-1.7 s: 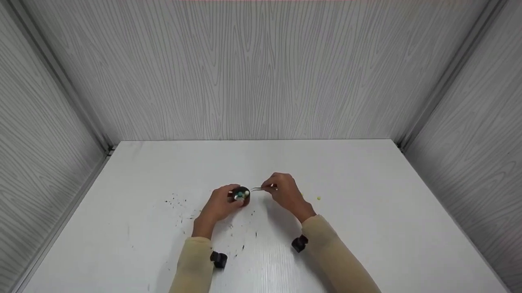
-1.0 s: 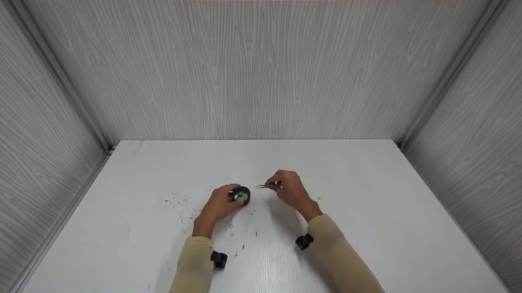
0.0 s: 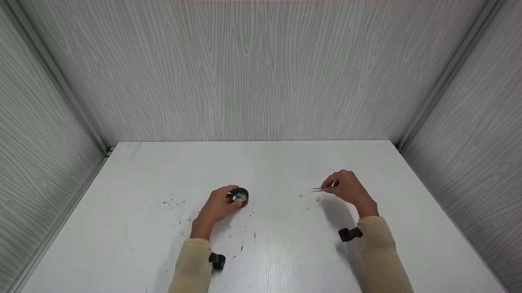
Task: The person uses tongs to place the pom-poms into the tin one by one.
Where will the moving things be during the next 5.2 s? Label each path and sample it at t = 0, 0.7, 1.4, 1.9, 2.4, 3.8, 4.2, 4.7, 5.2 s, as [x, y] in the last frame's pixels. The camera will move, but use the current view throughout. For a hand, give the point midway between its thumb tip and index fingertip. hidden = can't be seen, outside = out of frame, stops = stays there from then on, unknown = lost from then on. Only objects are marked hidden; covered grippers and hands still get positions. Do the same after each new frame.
metal tweezers: [323, 188] [330, 195] [331, 194] [332, 195] [310, 188] [255, 188] [264, 185] [293, 183] [301, 187]
yellow pom-pom: [317, 199] [317, 199] [317, 199] [319, 200] [297, 193] [244, 195] [243, 197] hidden hidden
right hand: [320, 185] [328, 190] [330, 190] [329, 190] [306, 183] [251, 183] [262, 181] [289, 180] [297, 184]

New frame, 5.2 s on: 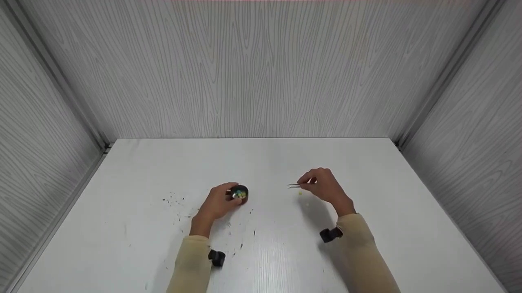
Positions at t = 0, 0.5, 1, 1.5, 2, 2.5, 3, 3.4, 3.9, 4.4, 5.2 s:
metal tweezers: [300, 185] [308, 185] [311, 189] [314, 189] [313, 188] [313, 189] [296, 188] [268, 185] [255, 188] [263, 185] [315, 189]
yellow pom-pom: [300, 193] [300, 193] [300, 193] [300, 193] [301, 193] [300, 194] [284, 192] [255, 190] [244, 193] [243, 194] hidden
right hand: [296, 181] [303, 182] [307, 185] [311, 184] [310, 185] [310, 184] [292, 184] [265, 181] [250, 183] [260, 181] [311, 186]

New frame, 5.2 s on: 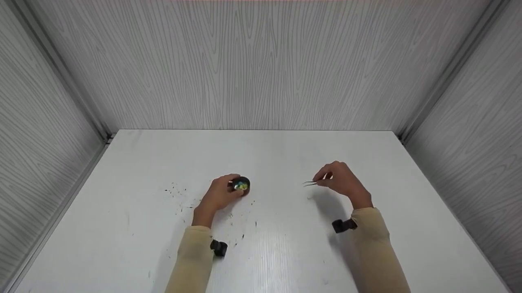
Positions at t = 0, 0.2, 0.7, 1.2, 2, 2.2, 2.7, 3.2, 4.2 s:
metal tweezers: [316, 181] [321, 184] [324, 190] [320, 191] [318, 190] [318, 190] [309, 187] [274, 179] [256, 180]
white pom-pom: [308, 198] [308, 198] [308, 198] [308, 198] [305, 197] [305, 196] [296, 191] [261, 183] [245, 184]
right hand: [313, 178] [317, 181] [320, 187] [317, 188] [312, 188] [314, 187] [304, 182] [270, 174] [251, 176]

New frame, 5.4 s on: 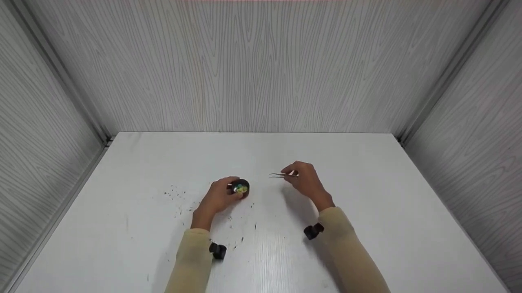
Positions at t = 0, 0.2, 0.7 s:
metal tweezers: [283, 175] [300, 172] [329, 173]
right hand: [280, 171] [296, 168] [327, 169]

